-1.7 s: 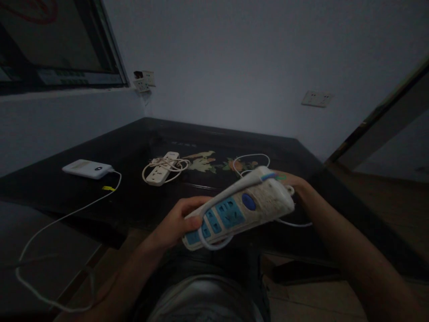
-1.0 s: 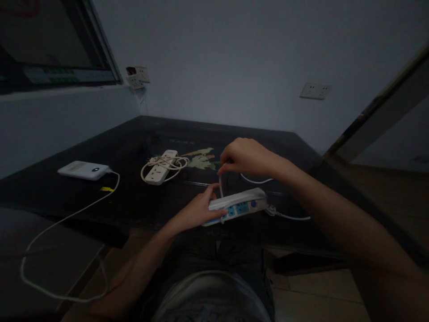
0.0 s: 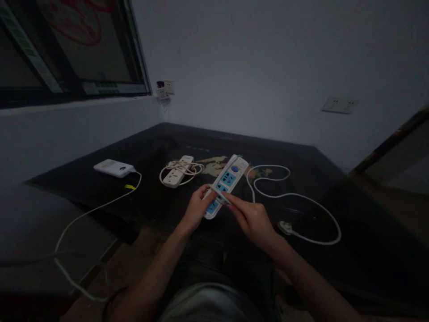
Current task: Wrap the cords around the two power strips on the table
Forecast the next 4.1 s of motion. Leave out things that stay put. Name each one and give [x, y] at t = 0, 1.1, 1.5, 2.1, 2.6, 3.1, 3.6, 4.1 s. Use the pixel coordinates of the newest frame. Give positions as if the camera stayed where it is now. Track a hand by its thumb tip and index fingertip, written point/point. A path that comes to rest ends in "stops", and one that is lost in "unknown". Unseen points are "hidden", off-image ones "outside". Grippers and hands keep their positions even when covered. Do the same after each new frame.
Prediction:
white power strip with blue sockets and cord: [225, 185] [224, 183] [224, 184] [223, 184] [223, 186] [216, 183] [200, 175] [200, 174]
left hand: [218, 191]/[217, 189] [218, 189]/[220, 191] [220, 194]/[221, 192] [218, 193]/[222, 192] [219, 195]/[224, 198] [212, 192]/[220, 193] [194, 190]/[205, 187] [192, 187]/[203, 187]
right hand: [230, 207]/[219, 193] [233, 209]/[222, 198] [235, 209]/[225, 199] [235, 207]/[231, 207] [236, 210]/[229, 207] [243, 213]/[242, 217] [265, 218]/[262, 220] [262, 191]/[264, 193]

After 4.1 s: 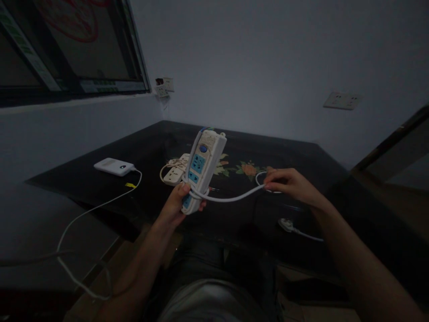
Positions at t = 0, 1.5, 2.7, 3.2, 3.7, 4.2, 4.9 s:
white power strip with blue sockets and cord: [200, 171] [226, 199] [215, 179] [218, 184] [220, 189] [251, 250] [257, 227]
left hand: [192, 184]/[204, 184] [226, 212]/[224, 194] [213, 191]/[213, 187] [207, 199]/[224, 198] [209, 207]/[219, 200] [214, 267]/[235, 230] [236, 245]/[239, 213]
right hand: [263, 188]/[264, 190] [225, 191]/[224, 191] [240, 222]/[243, 231] [244, 217]/[248, 223] [244, 232]/[250, 240] [250, 226]/[258, 234] [238, 201]/[234, 205]

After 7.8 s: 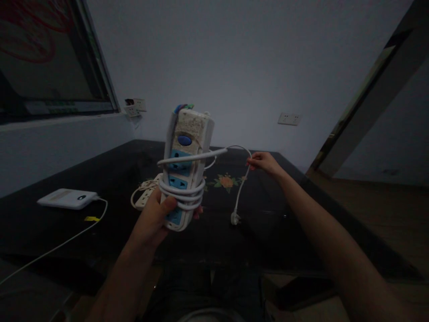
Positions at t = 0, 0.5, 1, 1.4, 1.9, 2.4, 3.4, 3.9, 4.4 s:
white power strip with blue sockets and cord: [185, 170] [188, 176] [198, 186] [203, 190] [214, 188] [211, 189] [206, 208] [209, 224] [192, 214]
left hand: [179, 197]/[191, 183] [181, 200]/[194, 191] [190, 211]/[197, 196] [197, 219]/[200, 193] [211, 207]/[204, 187] [208, 210]/[202, 188] [196, 219]/[208, 216] [186, 234]/[219, 239] [190, 225]/[217, 239]
right hand: [246, 160]/[249, 162] [243, 165]/[247, 167] [234, 193]/[234, 192] [236, 194]/[230, 192] [240, 192]/[227, 199] [207, 227]/[201, 229] [220, 220]/[224, 231] unknown

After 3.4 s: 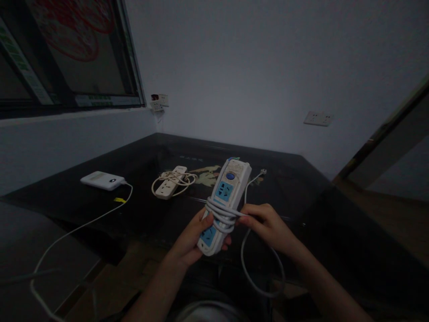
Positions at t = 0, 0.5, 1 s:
white power strip with blue sockets and cord: [224, 204] [228, 220] [209, 208]
left hand: [213, 213]/[224, 212] [206, 227]/[237, 237] [206, 219]/[232, 237]

